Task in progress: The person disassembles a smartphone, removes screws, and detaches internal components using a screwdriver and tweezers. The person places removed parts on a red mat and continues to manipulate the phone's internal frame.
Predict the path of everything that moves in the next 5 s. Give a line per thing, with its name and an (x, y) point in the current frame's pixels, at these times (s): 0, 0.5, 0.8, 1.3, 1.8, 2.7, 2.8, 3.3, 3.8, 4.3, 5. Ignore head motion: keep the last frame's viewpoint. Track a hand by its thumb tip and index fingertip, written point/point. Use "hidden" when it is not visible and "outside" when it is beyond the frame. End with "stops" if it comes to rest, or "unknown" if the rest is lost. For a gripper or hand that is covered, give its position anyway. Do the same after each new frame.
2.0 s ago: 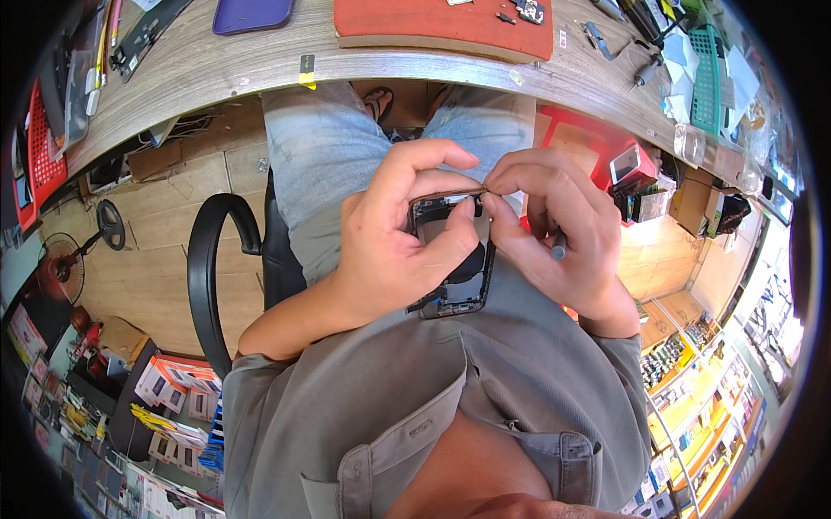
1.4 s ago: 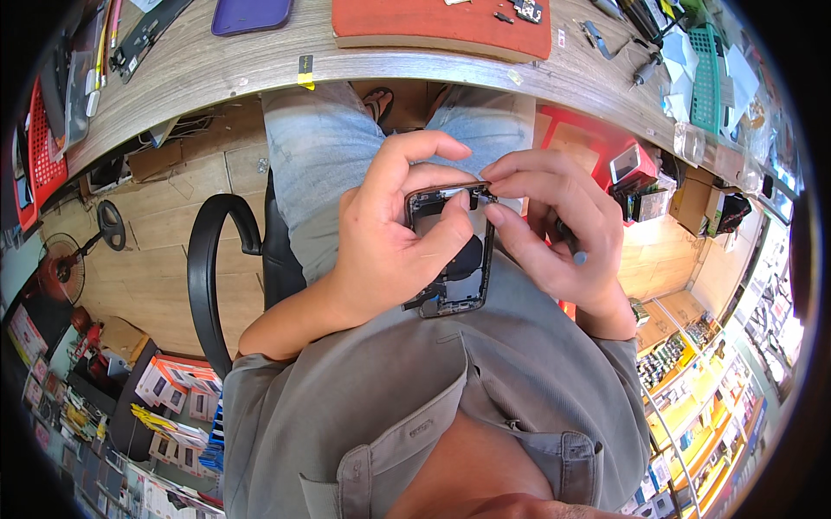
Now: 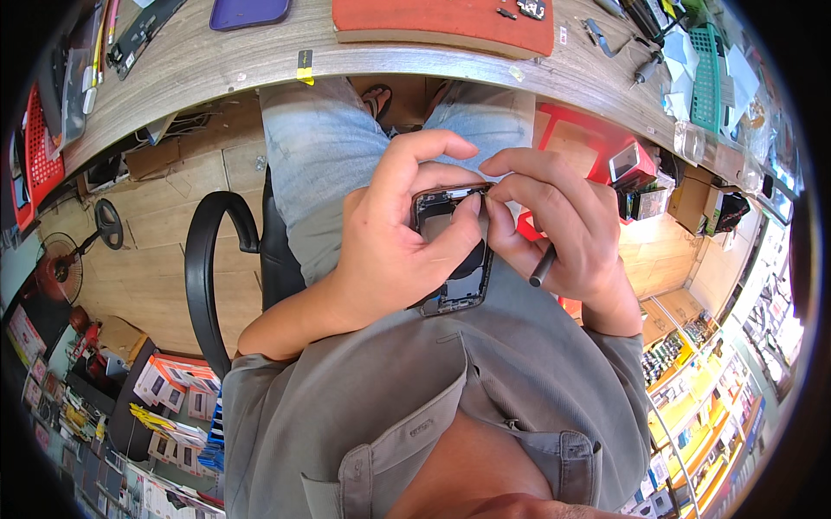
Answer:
dark screwdriver with blue cap: (548, 258) (549, 258) (541, 271) (538, 278) (532, 281) (562, 224) (563, 222) (567, 209) (569, 208) (567, 210) (563, 213)
right hand: (503, 194)/(508, 184) (503, 196)/(505, 185) (508, 203)/(502, 188) (515, 221)/(505, 189) (512, 206)/(513, 194) (493, 200)/(499, 179) (494, 201)/(500, 178) (494, 199)/(497, 179) (497, 202)/(499, 183) (500, 198)/(498, 179) (499, 195)/(499, 175)

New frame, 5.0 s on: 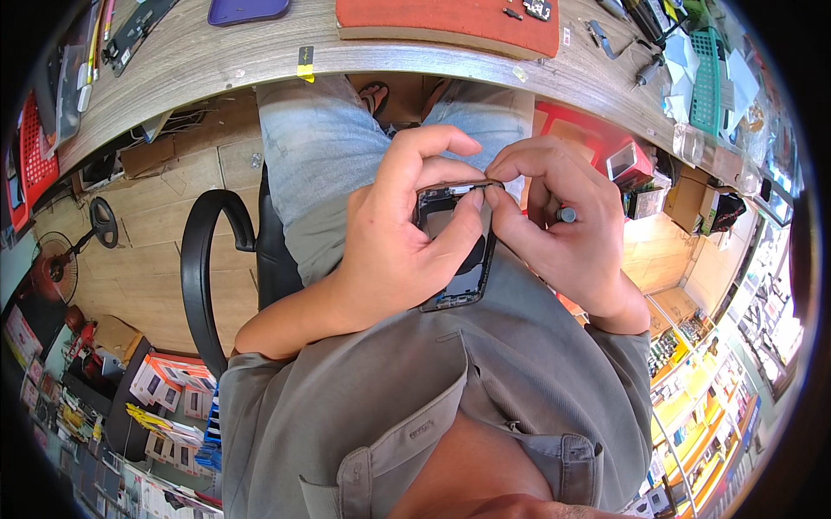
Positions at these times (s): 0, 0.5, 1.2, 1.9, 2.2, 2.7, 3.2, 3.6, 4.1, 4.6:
dark screwdriver with blue cap: (565, 214) (560, 216) (564, 219) (578, 211) (573, 235) (571, 233) (566, 231) (560, 242) (569, 218) (579, 214)
left hand: (470, 197)/(463, 141) (471, 201)/(464, 141) (467, 199)/(460, 145) (462, 197)/(449, 138) (459, 193)/(446, 134) (459, 193)/(449, 133) (464, 199)/(455, 134) stops
right hand: (501, 196)/(502, 176) (496, 198)/(508, 178) (502, 199)/(504, 176) (517, 200)/(507, 174) (507, 199)/(508, 186) (501, 193)/(503, 181) (496, 189)/(506, 176) (499, 197)/(509, 179) (496, 196)/(508, 182) (512, 200)/(513, 177)

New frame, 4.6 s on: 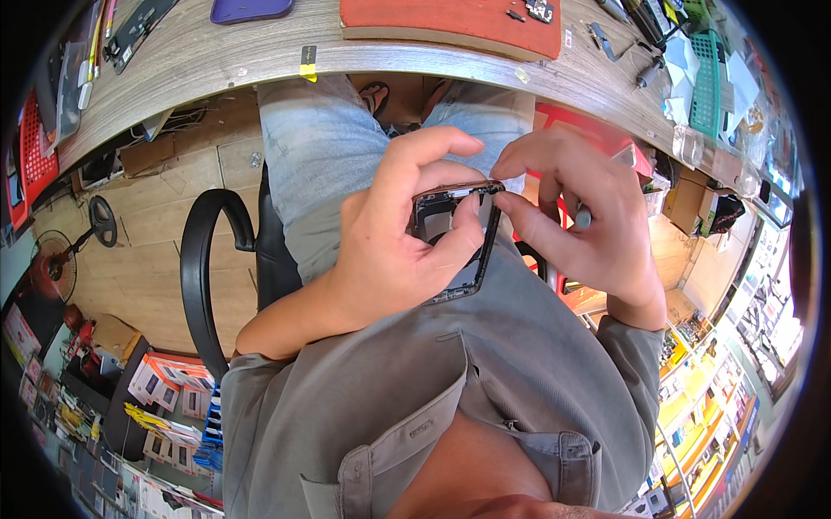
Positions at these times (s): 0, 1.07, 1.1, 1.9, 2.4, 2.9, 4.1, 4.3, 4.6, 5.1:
dark screwdriver with blue cap: (580, 215) (560, 193) (560, 196) (551, 199) (557, 209) (564, 206) (548, 217) (548, 214) (555, 205) hidden
left hand: (467, 203)/(460, 136) (466, 203)/(460, 136) (466, 205)/(460, 138) (467, 205)/(460, 138) (469, 206)/(460, 141) (470, 211)/(463, 144) (465, 206)/(463, 135) (464, 205)/(460, 131) (456, 205)/(448, 128) (456, 209)/(443, 127)
right hand: (514, 201)/(515, 178) (489, 202)/(507, 179) (489, 202)/(507, 180) (493, 207)/(502, 179) (493, 211)/(505, 184) (496, 208)/(510, 184) (495, 199)/(512, 183) (492, 198)/(514, 181) (484, 209)/(505, 184) (539, 70)/(541, 50)

